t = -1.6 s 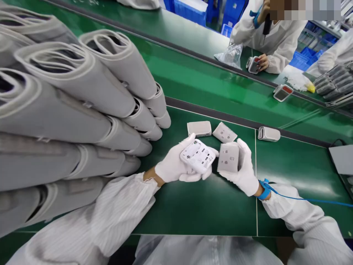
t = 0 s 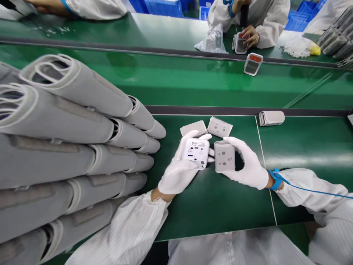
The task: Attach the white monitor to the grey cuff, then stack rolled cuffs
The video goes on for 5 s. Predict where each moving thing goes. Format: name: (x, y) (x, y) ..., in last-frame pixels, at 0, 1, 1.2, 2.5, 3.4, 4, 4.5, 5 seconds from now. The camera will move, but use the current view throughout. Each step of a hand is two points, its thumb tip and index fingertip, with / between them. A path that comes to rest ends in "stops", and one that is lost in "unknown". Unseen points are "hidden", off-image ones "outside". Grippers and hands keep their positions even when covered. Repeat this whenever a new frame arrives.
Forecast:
white monitor with orange buttons: (196, 153) (199, 153) (199, 153) (208, 159) (210, 167) (213, 170) (210, 170) (217, 163)
grey wrist cuff: (224, 157) (229, 158) (228, 157) (231, 155) (227, 166) (225, 171) (224, 174) (229, 165)
left hand: (202, 165)/(199, 132) (209, 162)/(202, 135) (209, 163)/(202, 135) (209, 166)/(214, 140) (204, 158)/(220, 152) (215, 164)/(220, 155) (223, 182)/(220, 150) (218, 175)/(216, 142)
right hand: (221, 171)/(226, 140) (223, 168)/(231, 140) (222, 169)/(231, 138) (224, 166)/(237, 133) (222, 176)/(222, 151) (220, 179)/(217, 156) (222, 182)/(215, 161) (220, 176)/(224, 148)

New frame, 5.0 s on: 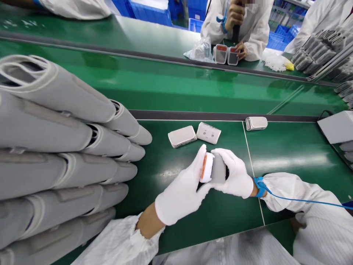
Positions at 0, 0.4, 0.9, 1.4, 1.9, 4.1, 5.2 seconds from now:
white monitor with orange buttons: (207, 168) (203, 164) (200, 166) (200, 172) (208, 178) hidden (216, 66)
grey wrist cuff: (218, 169) (213, 169) (203, 186) (201, 194) (208, 197) hidden hidden
left hand: (207, 180)/(205, 147) (200, 179)/(203, 149) (203, 171)/(200, 167) (203, 178)/(199, 169) (210, 184)/(210, 174) (187, 171)/(179, 155) (207, 174)/(214, 161)
right hand: (210, 182)/(213, 152) (210, 181)/(209, 151) (214, 170)/(204, 158) (217, 184)/(204, 165) (214, 190)/(207, 166) unknown

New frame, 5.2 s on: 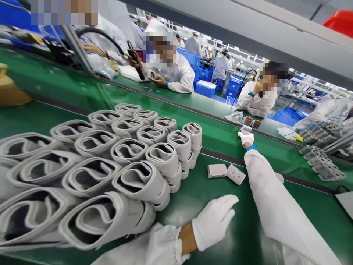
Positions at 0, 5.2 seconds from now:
white monitor with orange buttons: (246, 130) (203, 122)
left hand: (230, 211)/(237, 200) (181, 232)/(171, 208)

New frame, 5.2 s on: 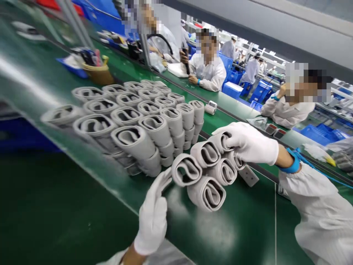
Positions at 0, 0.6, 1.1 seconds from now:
bunch of rolled grey cuffs: (208, 169) (192, 164) (178, 158)
left hand: (166, 194)/(165, 172) (175, 190)/(161, 174) (169, 181)/(162, 175)

